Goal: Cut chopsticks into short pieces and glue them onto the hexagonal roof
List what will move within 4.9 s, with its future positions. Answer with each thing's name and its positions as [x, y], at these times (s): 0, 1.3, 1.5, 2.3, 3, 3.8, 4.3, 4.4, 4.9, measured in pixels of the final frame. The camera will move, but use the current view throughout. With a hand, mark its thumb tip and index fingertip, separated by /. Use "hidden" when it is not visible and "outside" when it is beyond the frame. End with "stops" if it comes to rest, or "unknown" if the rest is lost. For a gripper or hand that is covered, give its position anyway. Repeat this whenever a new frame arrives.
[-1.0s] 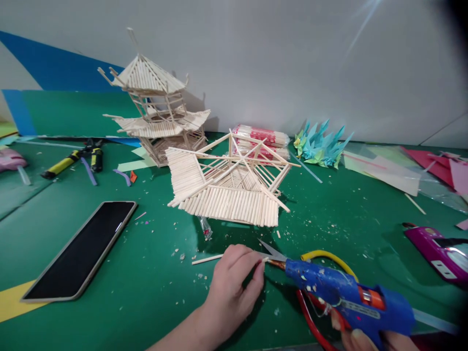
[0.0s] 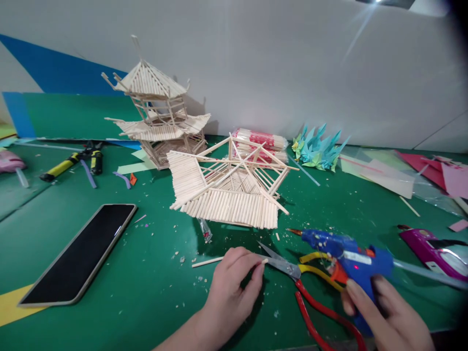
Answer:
blue hot glue gun: [352, 261] [338, 226] stops
short chopstick piece: [265, 260] [287, 258] [289, 250] [277, 217] stops
left hand: [259, 265]/[266, 268] [290, 264]/[285, 273] [291, 258]/[288, 262] [267, 224]/[261, 242] [267, 221]/[263, 240] stops
right hand: [344, 276]/[347, 279] [287, 274]/[289, 293] unknown

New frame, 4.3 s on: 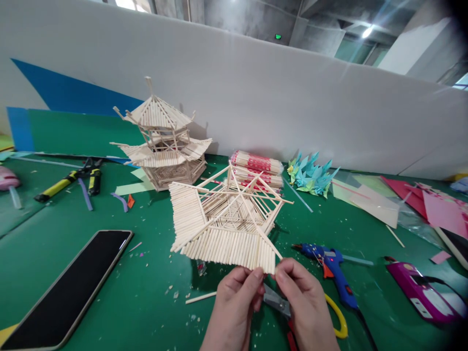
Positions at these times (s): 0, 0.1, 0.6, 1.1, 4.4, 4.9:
long wooden chopstick: [205, 296] [205, 296] [205, 296] [205, 296] [277, 309] [276, 310]
right hand: [277, 271]/[276, 287] [275, 272]/[274, 286] [274, 271]/[273, 285] [274, 269]/[273, 285] [276, 279]/[281, 305] [276, 273]/[281, 296]

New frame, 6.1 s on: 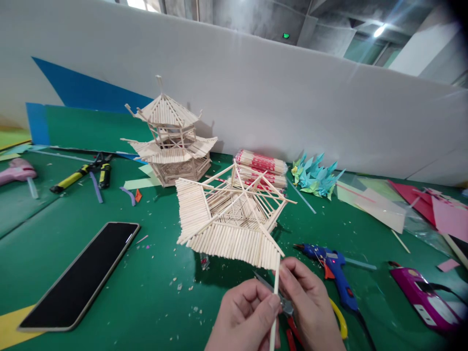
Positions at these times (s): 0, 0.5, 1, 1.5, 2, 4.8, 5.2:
scissors with red and yellow handles: [286, 306] [286, 306] [286, 306] [286, 306] [286, 306] [299, 349] [297, 346]
long wooden chopstick: [275, 302] [275, 301] [274, 301] [275, 303] [276, 301] [266, 319] [269, 322]
right hand: [280, 270]/[278, 284] [279, 268]/[278, 286] [278, 268]/[276, 284] [279, 267]/[277, 283] [280, 264]/[278, 281] outside/[289, 341] outside/[287, 338]

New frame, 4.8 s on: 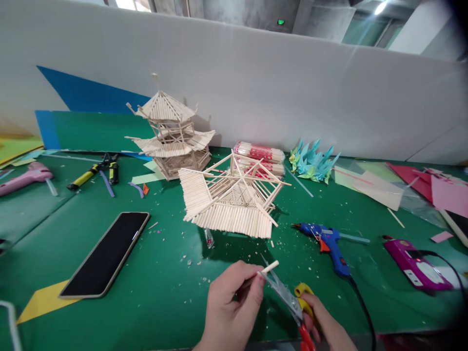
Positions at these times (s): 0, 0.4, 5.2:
long wooden chopstick: [260, 274] [264, 277] [270, 294]
left hand: [260, 280]/[268, 277] [261, 282]/[268, 287] [277, 289]/[276, 320]

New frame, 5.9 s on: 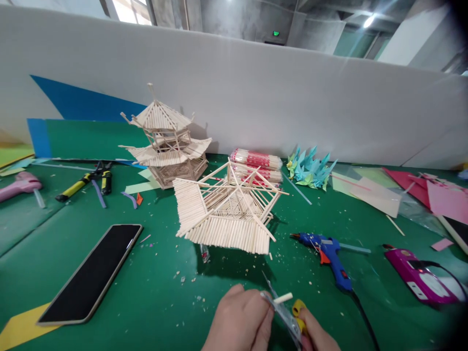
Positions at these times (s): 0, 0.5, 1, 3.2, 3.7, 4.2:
scissors with red and yellow handles: hidden [297, 332] [295, 345] [274, 298] stops
long wooden chopstick: [273, 302] [275, 304] [273, 326] hidden hidden [211, 278]
short chopstick piece: hidden hidden hidden hidden [281, 282] [282, 272]
left hand: [269, 310]/[271, 332] [274, 304]/[282, 327] [278, 327]/outside unknown

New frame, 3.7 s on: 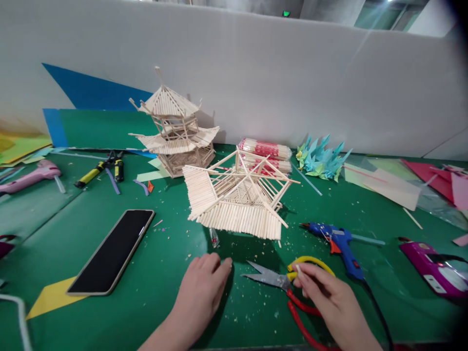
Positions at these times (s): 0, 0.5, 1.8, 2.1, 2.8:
long wooden chopstick: hidden [221, 261] [212, 265] stops
short chopstick piece: [290, 267] [291, 258] [283, 310] [287, 293] [294, 277]
left hand: [224, 270]/[231, 265] [223, 262]/[225, 253] unknown
right hand: [300, 278]/[292, 271] [296, 267]/[290, 263] [283, 308]/[274, 314] [289, 283]/[289, 297] [295, 269]/[295, 282]

